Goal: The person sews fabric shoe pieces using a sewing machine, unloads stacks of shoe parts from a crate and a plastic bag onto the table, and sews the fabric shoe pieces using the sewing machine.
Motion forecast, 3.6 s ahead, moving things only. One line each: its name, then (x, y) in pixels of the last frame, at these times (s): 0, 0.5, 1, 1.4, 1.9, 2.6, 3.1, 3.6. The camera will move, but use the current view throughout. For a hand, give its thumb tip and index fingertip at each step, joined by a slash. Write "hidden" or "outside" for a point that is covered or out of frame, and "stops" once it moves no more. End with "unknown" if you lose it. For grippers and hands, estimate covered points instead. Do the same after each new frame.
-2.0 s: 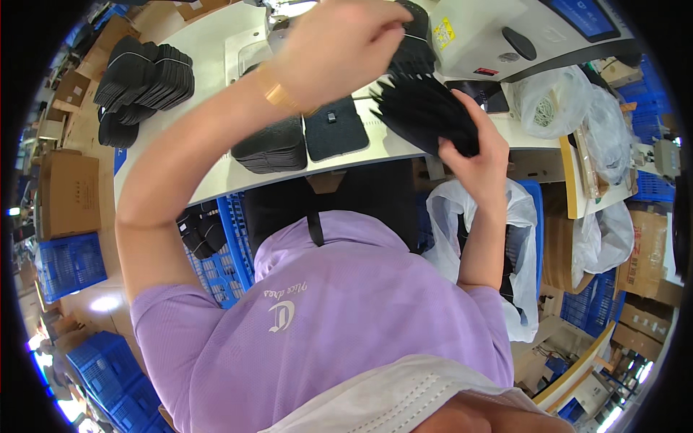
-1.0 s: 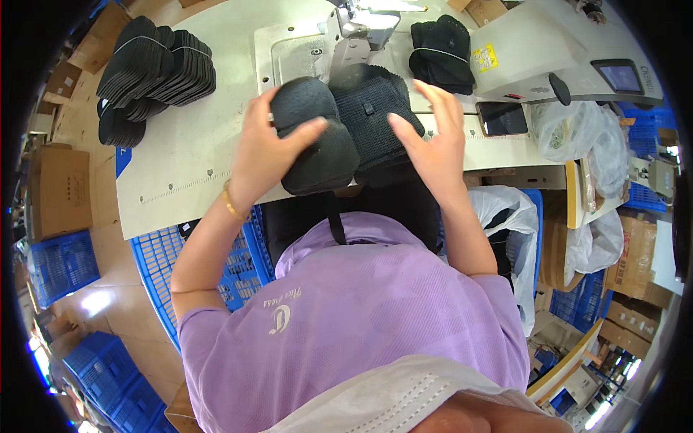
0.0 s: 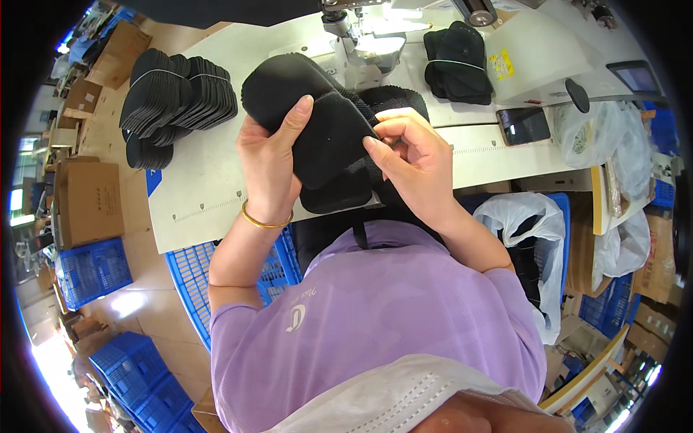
black fabric tongue lining: (309, 119) (310, 110) (329, 64) (325, 63) (335, 64) (326, 53) (313, 38) (316, 29)
left hand: (306, 101)/(293, 85) (311, 92)/(294, 74) (329, 29)/(320, 24) (321, 29)/(319, 21) (318, 54)/(299, 37) (321, 105)/(341, 72) (320, 85)/(343, 53) (318, 71)/(338, 45)
right hand: (370, 145)/(375, 138) (375, 137)/(374, 124) (375, 80)/(365, 96) (369, 80)/(359, 99) (371, 88)/(353, 83) (340, 129)/(331, 75) (333, 109)/(326, 56) (335, 100)/(330, 52)

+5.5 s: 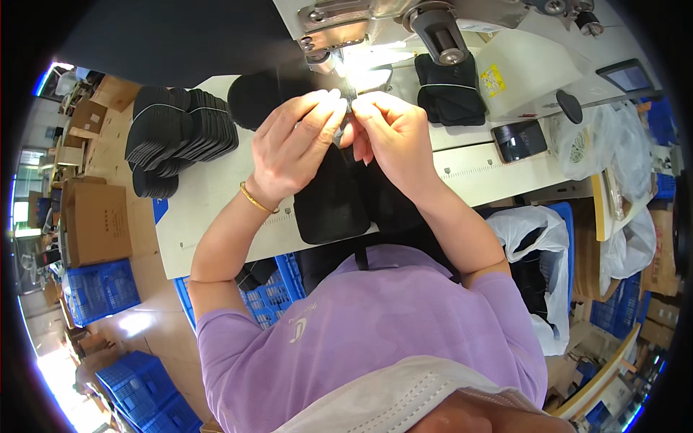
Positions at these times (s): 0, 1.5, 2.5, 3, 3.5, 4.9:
black fabric tongue lining: (284, 91) (306, 88) (301, 78) (315, 102) hidden hidden
left hand: (318, 123)/(337, 105) (293, 105)/(300, 66) (322, 124)/(342, 96) (292, 101)/(249, 69) (185, 53)/(179, 44) (201, 366)/(195, 359)
right hand: (357, 107)/(353, 129) (355, 143)/(345, 152) (348, 122)/(332, 121) (350, 120)/(329, 115) (375, 176)/(370, 146) (410, 205)/(395, 190)

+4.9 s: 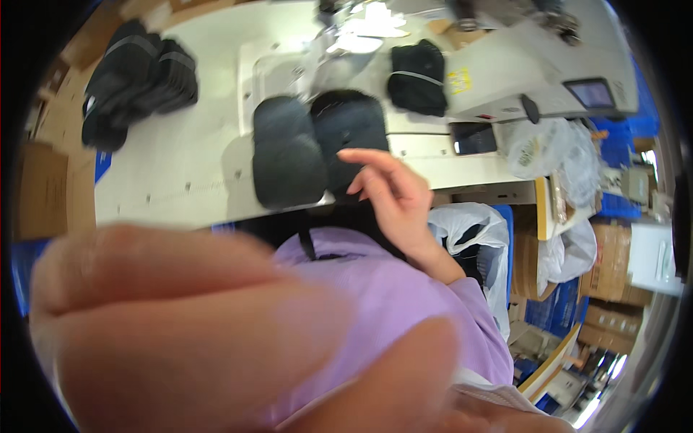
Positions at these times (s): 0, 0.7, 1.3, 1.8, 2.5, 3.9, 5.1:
black fabric tongue lining: (287, 149) (287, 149) (287, 149) (284, 148) (264, 109) (297, 47) (271, 17)
black mesh shoe tongue: (350, 134) (350, 134) (350, 134) (334, 135) (320, 108) hidden hidden
left hand: (137, 358)/(130, 351) (82, 340)/(79, 335) (133, 224)/(117, 212) (281, 145)/(263, 95) (264, 93)/(254, 74) (280, 81)/(303, 62) (284, 63)/(305, 41)
right hand: (366, 173)/(353, 155) (362, 175)/(346, 163) (385, 148)/(386, 130) (343, 140)/(362, 116) (322, 142)/(326, 135) (328, 77)/(316, 98) (314, 88)/(297, 98)

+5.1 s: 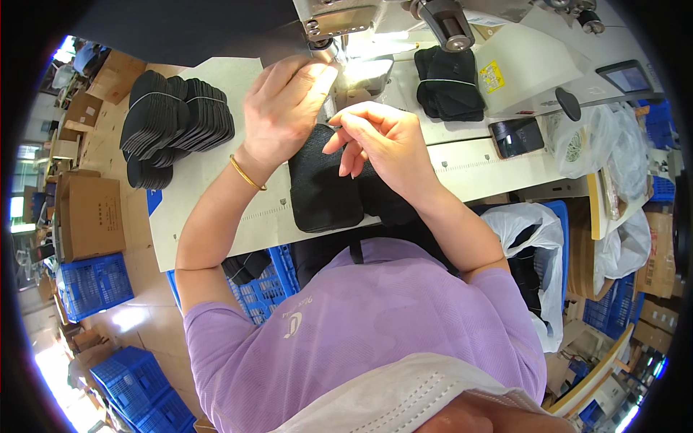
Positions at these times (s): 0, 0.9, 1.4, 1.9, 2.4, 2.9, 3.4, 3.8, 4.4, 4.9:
black fabric tongue lining: (288, 52) (314, 105) (318, 102) (289, 78) (265, 74) (288, 66) (300, 85) (310, 89) (303, 67) (319, 89)
left hand: (314, 94)/(330, 70) (312, 132)/(330, 115) (332, 147)/(349, 130) (323, 113)/(333, 91) (321, 92)/(327, 71) (319, 88)/(334, 72) (279, 93)/(297, 64) (316, 139)/(338, 107) (322, 107)/(342, 82) (270, 83)/(279, 70)
right hand: (347, 119)/(333, 129) (357, 137)/(343, 147) (363, 137)/(349, 148) (360, 91)/(343, 107) (359, 106)/(345, 116) (356, 115)/(342, 126) (346, 117)/(334, 118) (340, 123)/(327, 128) (352, 103)/(337, 113) (376, 165)/(400, 115)

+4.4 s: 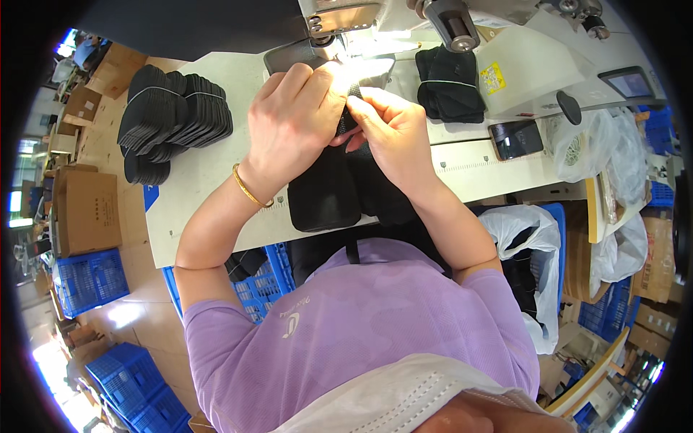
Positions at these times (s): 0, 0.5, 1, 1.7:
black fabric tongue lining: (303, 63) (320, 86) hidden hidden
black fabric tongue lining: (324, 188) (324, 188) (324, 188) (286, 146)
black mesh shoe tongue: (378, 180) (378, 180) (380, 148) (387, 138)
left hand: (321, 104)/(342, 79) (270, 79)/(279, 66) (314, 118)/(284, 96) (298, 131)/(300, 113)
right hand: (352, 100)/(336, 110) (374, 163)/(399, 114) (393, 156)/(413, 116) (432, 118)/(440, 92)

